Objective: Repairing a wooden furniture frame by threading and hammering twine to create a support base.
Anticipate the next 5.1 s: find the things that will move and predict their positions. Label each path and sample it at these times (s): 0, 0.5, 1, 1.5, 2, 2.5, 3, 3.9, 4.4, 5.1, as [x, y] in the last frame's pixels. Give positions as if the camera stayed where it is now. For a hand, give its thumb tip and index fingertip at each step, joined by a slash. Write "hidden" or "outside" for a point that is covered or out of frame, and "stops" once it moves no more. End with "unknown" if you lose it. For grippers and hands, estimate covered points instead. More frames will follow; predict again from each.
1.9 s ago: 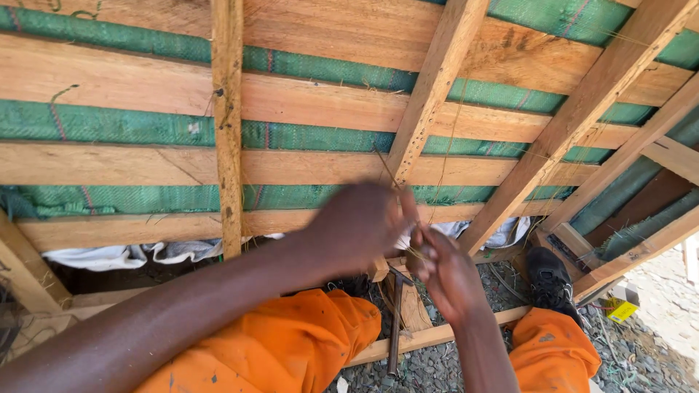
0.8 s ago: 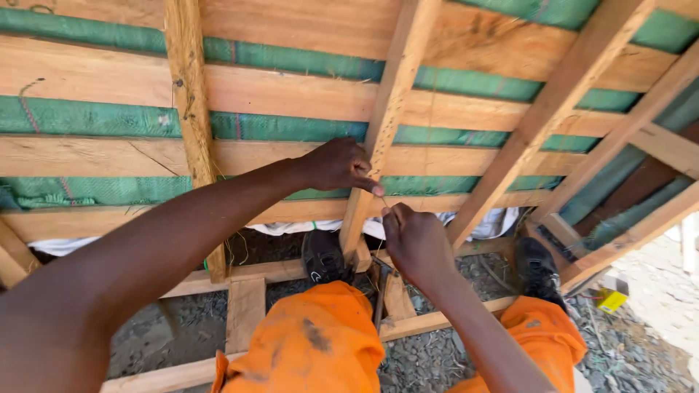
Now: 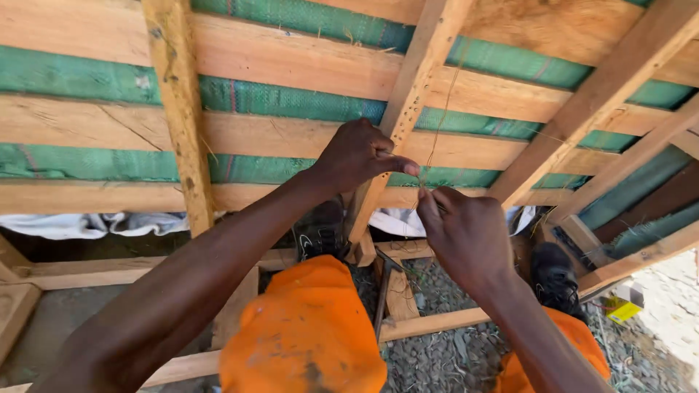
length of yellow twine: [421, 181] [423, 195] [422, 214] [422, 214] [423, 214] [412, 211] [416, 207] [411, 220] [485, 204] [478, 182]
left hand: [419, 170]/[365, 163] [419, 180]/[362, 164] [415, 198]/[366, 169] [415, 198]/[369, 170] [415, 200]/[370, 170] [406, 194]/[358, 166] [407, 191]/[360, 167] [408, 224]/[364, 190] [479, 202]/[454, 199] [473, 179]/[454, 181]
right hand: [415, 195]/[439, 227] [432, 210]/[452, 252] [426, 235]/[426, 271] [430, 237]/[434, 276] [430, 237]/[429, 273] [420, 231]/[431, 272] [423, 229]/[423, 270] [416, 239]/[423, 275] [495, 214]/[490, 243] [489, 184]/[486, 212]

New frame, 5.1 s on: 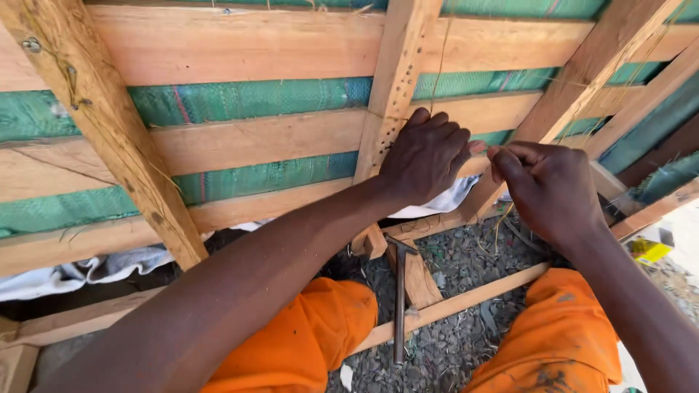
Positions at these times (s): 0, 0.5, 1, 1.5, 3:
metal hammer: [400, 297] [400, 297] [400, 297] [409, 288] [452, 219]
length of yellow twine: [487, 151] [468, 174] [434, 176] [389, 122] [392, 134]
left hand: [481, 148]/[459, 153] [463, 175]/[437, 190] [434, 184]/[389, 194] [392, 191]/[348, 185] [388, 194]/[341, 187]
right hand: [501, 152]/[501, 183] [478, 173]/[483, 205] [440, 195]/[460, 167] [403, 326]/[423, 331] [415, 244]/[425, 280]

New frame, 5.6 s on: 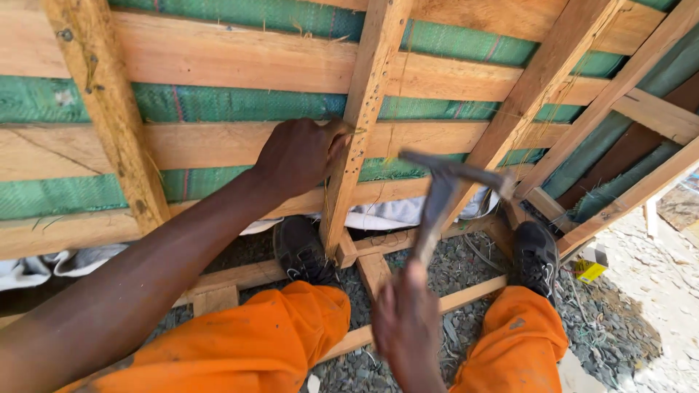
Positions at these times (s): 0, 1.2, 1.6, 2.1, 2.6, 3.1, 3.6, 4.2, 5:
metal hammer: [430, 224] [405, 207] [383, 201] [414, 224] [418, 222] [431, 227] [414, 225] [425, 240] [427, 242]
length of yellow twine: [354, 131] [356, 132] [353, 134] [353, 141] [351, 141] [350, 145] [347, 142] [348, 141] [279, 144]
left hand: [340, 145]/[342, 136] [345, 139]/[342, 138] [347, 152]/[344, 147] [341, 172]/[346, 161] [348, 157]/[347, 146] [346, 157]/[337, 164] [323, 163]/[326, 124] [376, 163]/[366, 175] [247, 138]/[234, 181]
right hand: [393, 286]/[390, 302] [374, 233]/[345, 253] [367, 229]/[343, 256] [397, 246]/[363, 268] [401, 246]/[365, 269] [413, 250]/[376, 272] [402, 244]/[373, 269] [407, 246]/[384, 272] [400, 244]/[388, 267]

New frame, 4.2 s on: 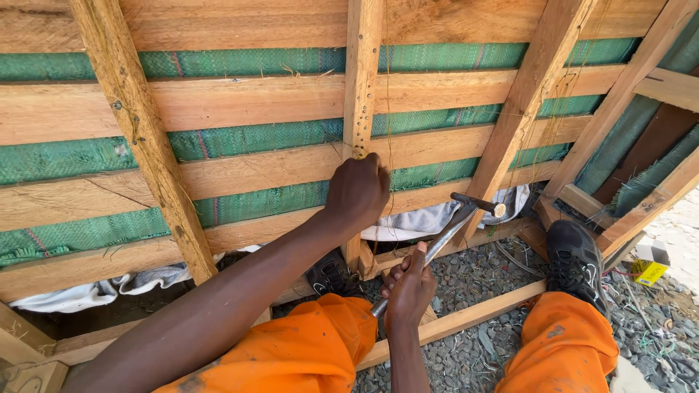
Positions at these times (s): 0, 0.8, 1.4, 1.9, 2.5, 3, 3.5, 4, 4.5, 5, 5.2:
metal hammer: [442, 238] [433, 238] [351, 212] [371, 218] [333, 213] [361, 219] [398, 276] [384, 288] [360, 298] [278, 333] [278, 333]
length of yellow twine: [358, 151] [293, 158] [320, 180] [324, 176] [321, 181] [315, 181] [314, 176] [318, 181] [335, 204] [347, 204] [340, 221]
left hand: [386, 168]/[378, 181] [266, 156]/[257, 193] [320, 212]/[298, 238] [326, 214]/[302, 241] [322, 214]/[300, 242] [306, 214]/[310, 214] [299, 216]/[300, 209] [313, 219]/[317, 225] [345, 257]/[345, 292] [340, 251]/[338, 285] [349, 270]/[340, 303]
right hand: [425, 245]/[405, 272] [417, 244]/[407, 267] [388, 244]/[367, 272] [395, 249]/[375, 265] [374, 239]/[365, 268] [391, 243]/[379, 278] [401, 291]/[402, 306] [392, 289]/[394, 288] [346, 244]/[335, 242] [387, 230]/[381, 240] [359, 239]/[348, 241]

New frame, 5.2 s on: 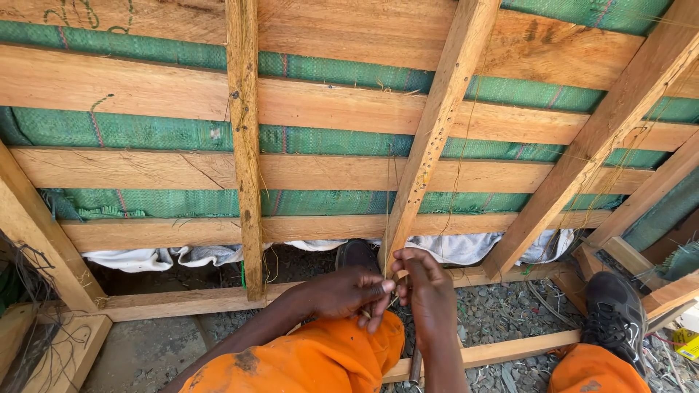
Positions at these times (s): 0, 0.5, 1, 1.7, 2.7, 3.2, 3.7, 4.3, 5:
length of yellow twine: [391, 235] [418, 215] [458, 200] [457, 214] [497, 247] [454, 276] [450, 225] [466, 226] [422, 240]
left hand: [395, 284]/[379, 314] [392, 320]/[374, 344] [376, 251]/[374, 239] [426, 205]/[394, 220] [428, 222]/[390, 241] [421, 210]/[389, 235] [431, 219]/[395, 235] [438, 218]/[404, 236] [406, 241]/[411, 238]
right hand: [406, 256]/[395, 256] [431, 252]/[417, 256] [513, 241]/[502, 264] [517, 237]/[508, 239] [597, 259]/[580, 253] [511, 267]/[494, 285] [460, 247]/[484, 212] [496, 250]/[477, 205] [413, 248]/[430, 224]

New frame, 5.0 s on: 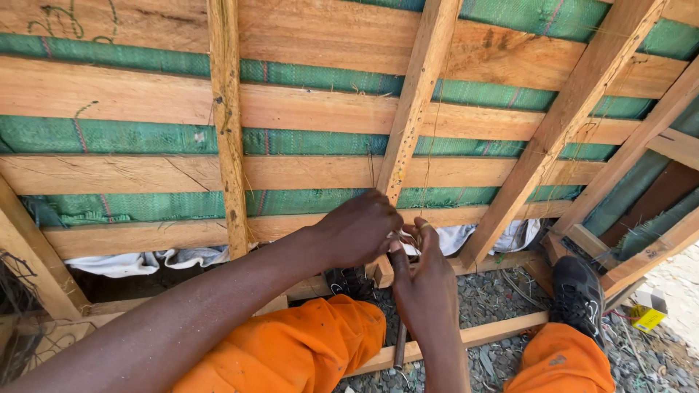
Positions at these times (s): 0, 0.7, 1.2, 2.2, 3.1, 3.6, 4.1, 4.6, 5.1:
length of yellow twine: [405, 237] [498, 255] [525, 254] [368, 257] [374, 228] [365, 236] [363, 212] [356, 210] [362, 213]
left hand: [390, 239]/[395, 236] [408, 222]/[383, 231] [402, 225]/[393, 230] [358, 272]/[353, 270] [342, 270]/[339, 274] [345, 232]/[341, 218] [375, 149]/[358, 177] [356, 155]/[357, 158] [362, 178]/[367, 186]
right hand: [397, 245]/[412, 221] [591, 263]/[587, 257] [630, 272]/[611, 265] [387, 222]/[386, 196] [401, 234]/[395, 251] [385, 244]/[381, 261] [351, 255]/[349, 275] [374, 242]/[370, 246] [388, 233]/[380, 234]

